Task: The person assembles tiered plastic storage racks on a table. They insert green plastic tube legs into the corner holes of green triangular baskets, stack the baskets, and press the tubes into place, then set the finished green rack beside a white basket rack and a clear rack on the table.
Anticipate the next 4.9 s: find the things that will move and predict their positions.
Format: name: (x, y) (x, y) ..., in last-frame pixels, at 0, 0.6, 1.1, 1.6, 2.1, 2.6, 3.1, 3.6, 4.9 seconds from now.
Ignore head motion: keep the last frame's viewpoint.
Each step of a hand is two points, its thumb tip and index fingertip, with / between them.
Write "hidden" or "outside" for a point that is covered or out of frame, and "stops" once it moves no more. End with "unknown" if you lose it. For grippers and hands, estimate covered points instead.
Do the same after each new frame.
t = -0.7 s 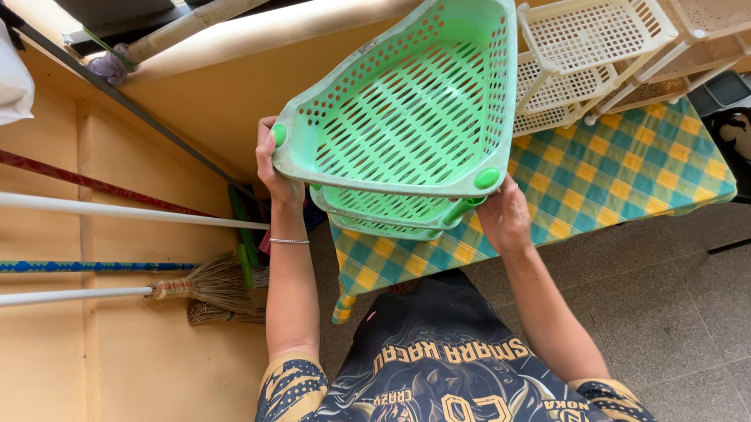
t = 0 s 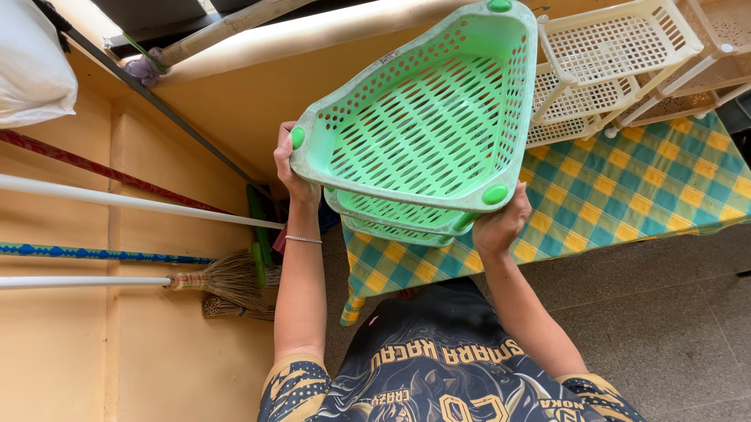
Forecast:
green triangular tiered plastic rack: (420, 131) (423, 135) (424, 135) (417, 142) (418, 163) (422, 165) (422, 167) (421, 166) (430, 162)
left hand: (285, 139)/(303, 132) (283, 141)/(303, 136) (286, 143)/(312, 132) (268, 134)/(302, 123) (270, 112)/(308, 103) (277, 111)/(307, 106) (280, 114)/(312, 108) (280, 116)/(314, 110) (373, 223)/(331, 181)
right hand: (527, 187)/(501, 175) (507, 190)/(468, 183) (505, 192)/(471, 188) (492, 213)/(455, 212) (486, 246)/(458, 232) (582, 75)/(536, 80) (561, 72)/(533, 82) (556, 79)/(541, 95) (498, 203)/(535, 153)

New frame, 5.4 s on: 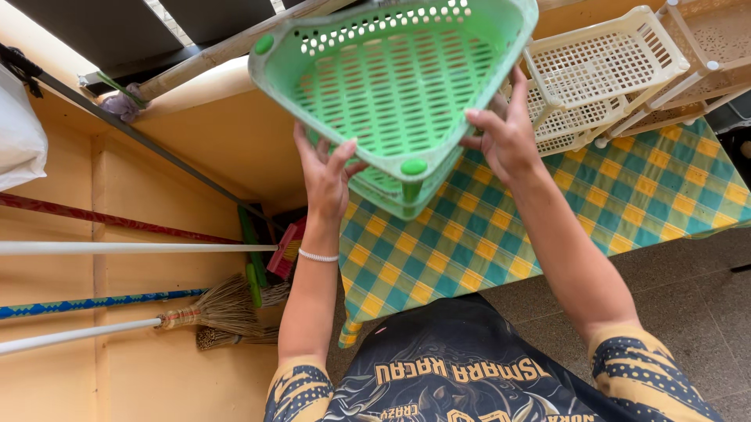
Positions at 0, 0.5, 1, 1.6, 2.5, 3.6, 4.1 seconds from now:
green triangular tiered plastic rack: (397, 100) (392, 102) (384, 118) stops
left hand: (352, 144)/(303, 111) (349, 119)/(304, 91) (326, 121)/(297, 102) (389, 309)/(374, 299) (418, 317)/(389, 299) (490, 230)/(466, 194) (489, 231)/(464, 196)
right hand: (472, 114)/(508, 60) (456, 93)/(488, 47) (474, 100)/(495, 68) (516, 278)/(526, 265) (535, 271)/(546, 240) (505, 222)/(510, 183) (507, 223)/(511, 184)

